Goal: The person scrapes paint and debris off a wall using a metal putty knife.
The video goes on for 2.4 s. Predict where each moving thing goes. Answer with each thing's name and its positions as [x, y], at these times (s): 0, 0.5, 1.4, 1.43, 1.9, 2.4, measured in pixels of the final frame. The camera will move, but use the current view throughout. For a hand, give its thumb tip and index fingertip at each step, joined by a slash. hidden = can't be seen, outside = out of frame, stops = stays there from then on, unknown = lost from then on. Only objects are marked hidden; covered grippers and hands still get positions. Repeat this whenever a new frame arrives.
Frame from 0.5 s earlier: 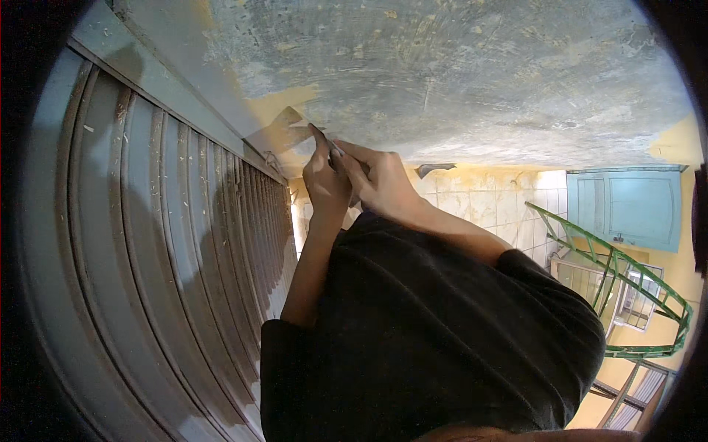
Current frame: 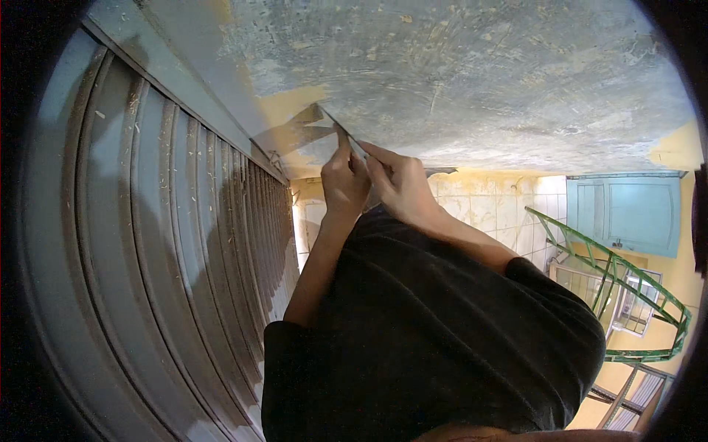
metal putty knife: [350, 137] [339, 141] [330, 149] [331, 150] [345, 146] [338, 148]
left hand: [355, 152]/[331, 124] [350, 155]/[330, 126] [341, 151]/[329, 131] [342, 153]/[326, 131] [355, 153]/[334, 125] [349, 152]/[333, 133]
right hand: [367, 159]/[359, 149] [361, 163]/[354, 149] [347, 158]/[338, 146] [347, 161]/[338, 149] [360, 163]/[354, 148] [351, 160]/[343, 147]

